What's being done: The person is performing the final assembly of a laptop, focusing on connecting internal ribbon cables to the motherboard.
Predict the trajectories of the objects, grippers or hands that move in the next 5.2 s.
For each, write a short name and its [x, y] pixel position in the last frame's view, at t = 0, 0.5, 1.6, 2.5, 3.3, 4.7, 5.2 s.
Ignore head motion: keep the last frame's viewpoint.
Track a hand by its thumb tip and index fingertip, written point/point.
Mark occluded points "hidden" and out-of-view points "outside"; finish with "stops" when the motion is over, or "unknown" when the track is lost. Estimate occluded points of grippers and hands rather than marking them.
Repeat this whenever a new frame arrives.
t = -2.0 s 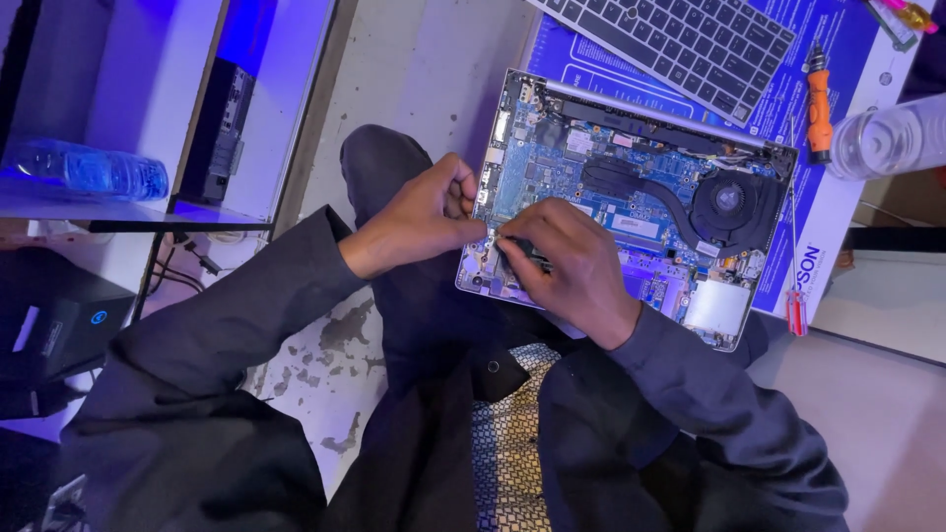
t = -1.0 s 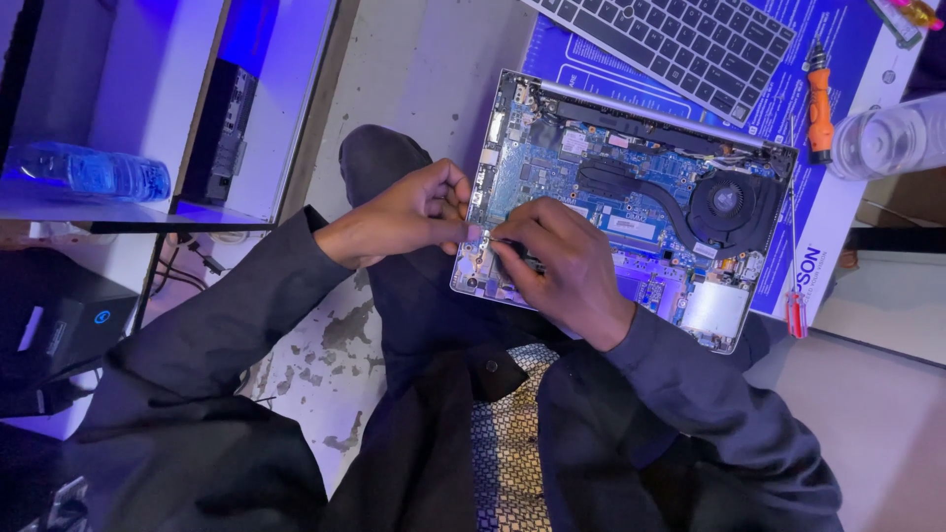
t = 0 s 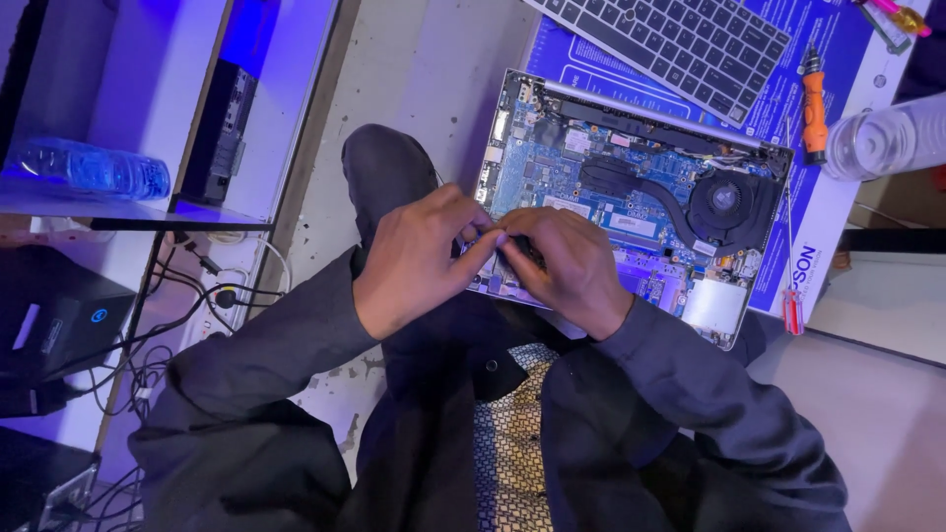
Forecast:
silver laptop with exposed motherboard: [625, 210] [630, 208] [631, 206] [619, 202] [606, 202] [622, 206] [622, 204]
left hand: [497, 234]/[484, 235] [494, 233]/[481, 236] [490, 235]/[480, 237] [472, 221]/[462, 212] [478, 232]/[466, 221] [486, 234]/[467, 216] [488, 234]/[466, 216]

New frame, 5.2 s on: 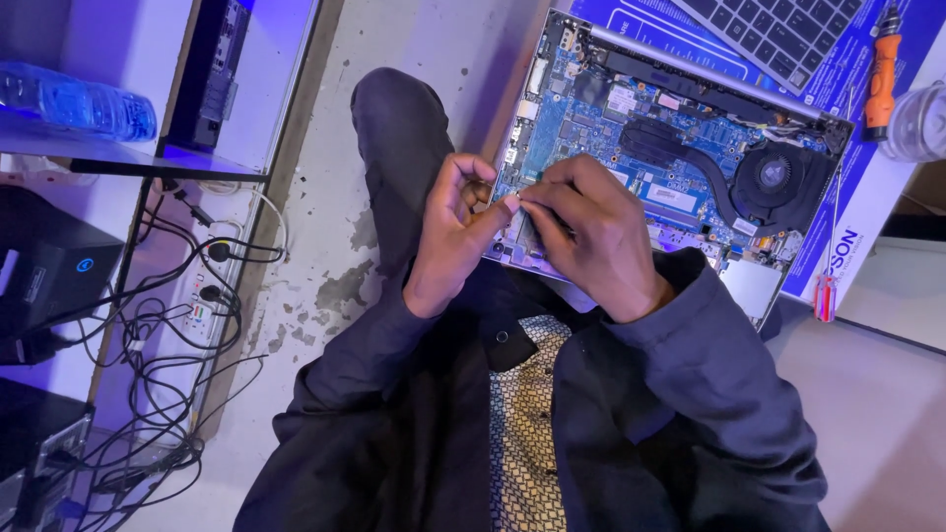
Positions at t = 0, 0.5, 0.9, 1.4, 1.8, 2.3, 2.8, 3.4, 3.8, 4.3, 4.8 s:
right hand: [523, 201]/[524, 199] [526, 203]/[534, 212] [524, 203]/[537, 219] [524, 203]/[538, 220] [522, 199]/[530, 207] stops

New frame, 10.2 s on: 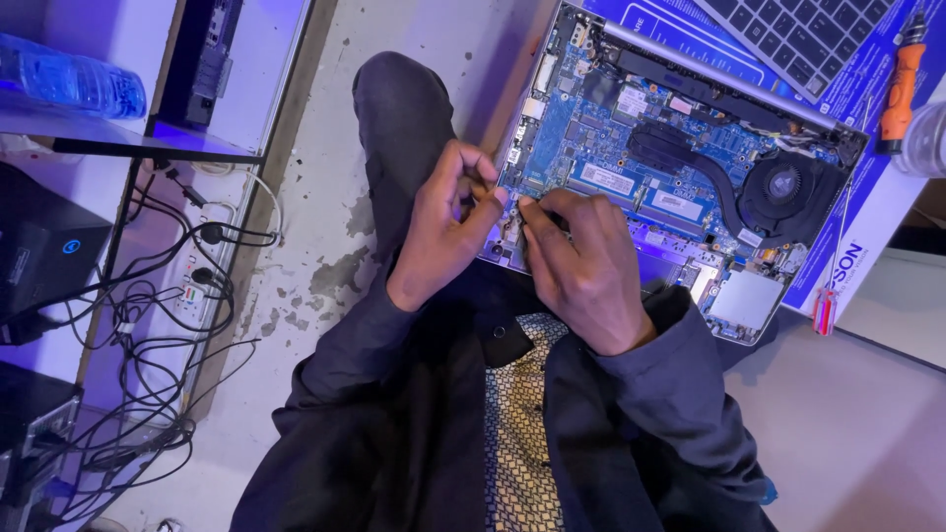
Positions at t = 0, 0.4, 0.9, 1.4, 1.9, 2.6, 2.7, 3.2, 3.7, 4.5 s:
silver laptop with exposed motherboard: [670, 171] [669, 172] [679, 175] [675, 188] [704, 191] [698, 187] [687, 179] stops
left hand: [501, 190]/[489, 180] [499, 186]/[489, 177] [513, 186]/[493, 179] [511, 185]/[490, 175] [523, 177]/[505, 161] [514, 181]/[501, 160] [493, 177]/[492, 165] [396, 153]/[414, 185] [405, 145]/[410, 183] [446, 138]/[436, 139]
right hand: [526, 226]/[522, 203] [529, 227]/[522, 199] [740, 253]/[734, 242] outside [928, 266]/[914, 263] [884, 255]/[869, 249] [902, 263]/[867, 258] outside/[929, 334] [929, 295]/[874, 299] [877, 241]/[882, 244]

